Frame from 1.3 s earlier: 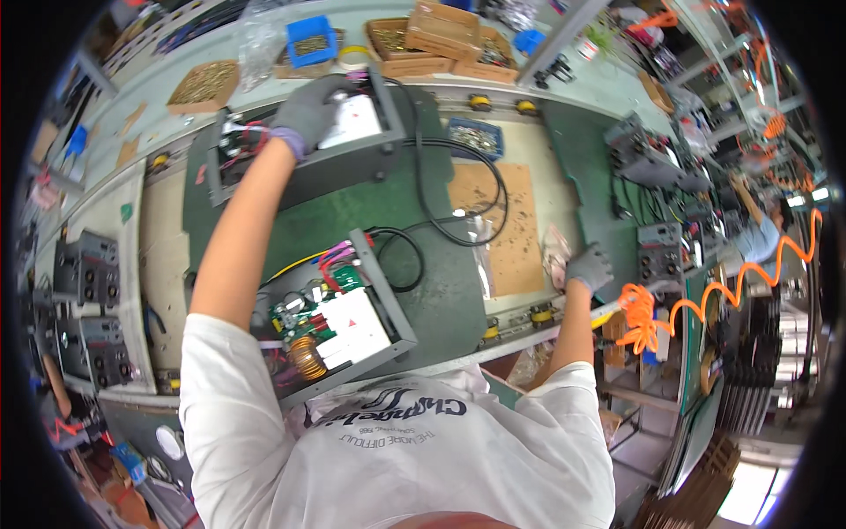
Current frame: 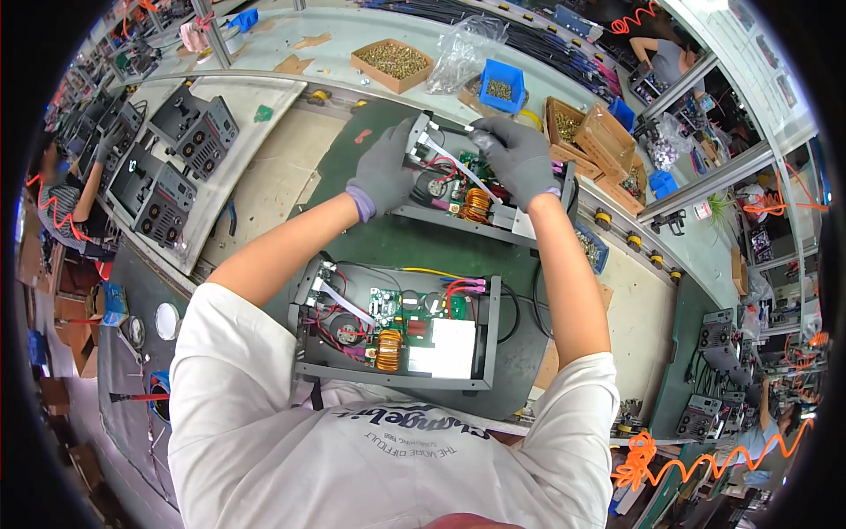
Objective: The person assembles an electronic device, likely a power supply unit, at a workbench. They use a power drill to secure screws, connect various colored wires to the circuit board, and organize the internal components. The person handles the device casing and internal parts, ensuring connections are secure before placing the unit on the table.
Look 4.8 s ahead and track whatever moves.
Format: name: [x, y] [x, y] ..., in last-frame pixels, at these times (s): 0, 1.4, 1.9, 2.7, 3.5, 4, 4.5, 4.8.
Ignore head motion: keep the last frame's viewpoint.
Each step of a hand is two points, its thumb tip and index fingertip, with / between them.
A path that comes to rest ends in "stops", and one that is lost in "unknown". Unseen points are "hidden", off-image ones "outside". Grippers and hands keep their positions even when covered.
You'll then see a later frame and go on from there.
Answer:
white ribbon cable: [461, 171] [429, 152] [460, 174] [460, 174] [475, 171] [488, 168] [466, 204] hidden
left hand: [410, 168]/[408, 120] [404, 180]/[409, 129] [406, 183]/[412, 127] [405, 181]/[411, 129] [465, 200]/[471, 176] [485, 178]/[488, 174] [461, 203]/[468, 189] [444, 197]/[444, 185]
right hand: [479, 135]/[480, 131] [445, 151]/[446, 140] [442, 134]/[424, 112] [479, 134]/[481, 97] [524, 151]/[542, 158] [519, 148]/[536, 150] stops

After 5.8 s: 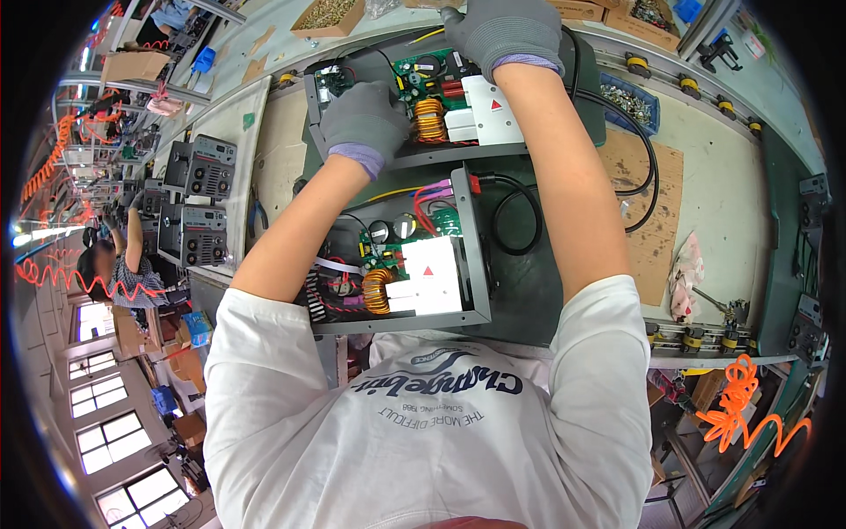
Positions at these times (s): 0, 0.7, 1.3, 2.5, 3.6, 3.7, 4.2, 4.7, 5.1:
white ribbon cable: hidden hidden hidden hidden hidden hidden [643, 232] [656, 236] [674, 248]
left hand: [396, 103]/[388, 107] [402, 105]/[390, 110] [393, 107]/[382, 96] [349, 62]/[325, 31] [344, 41]/[330, 27] [347, 39]/[333, 25] [344, 42]/[332, 30] [288, 188]/[280, 174] [297, 213]/[292, 208]
right hand: [449, 9]/[480, 14] [452, 11]/[480, 14] [451, 22]/[483, 27] [596, 60]/[599, 43] [623, 254]/[628, 248] [615, 249]/[628, 246] [632, 249]/[637, 251] [650, 248]/[652, 247] [661, 246]/[668, 240]

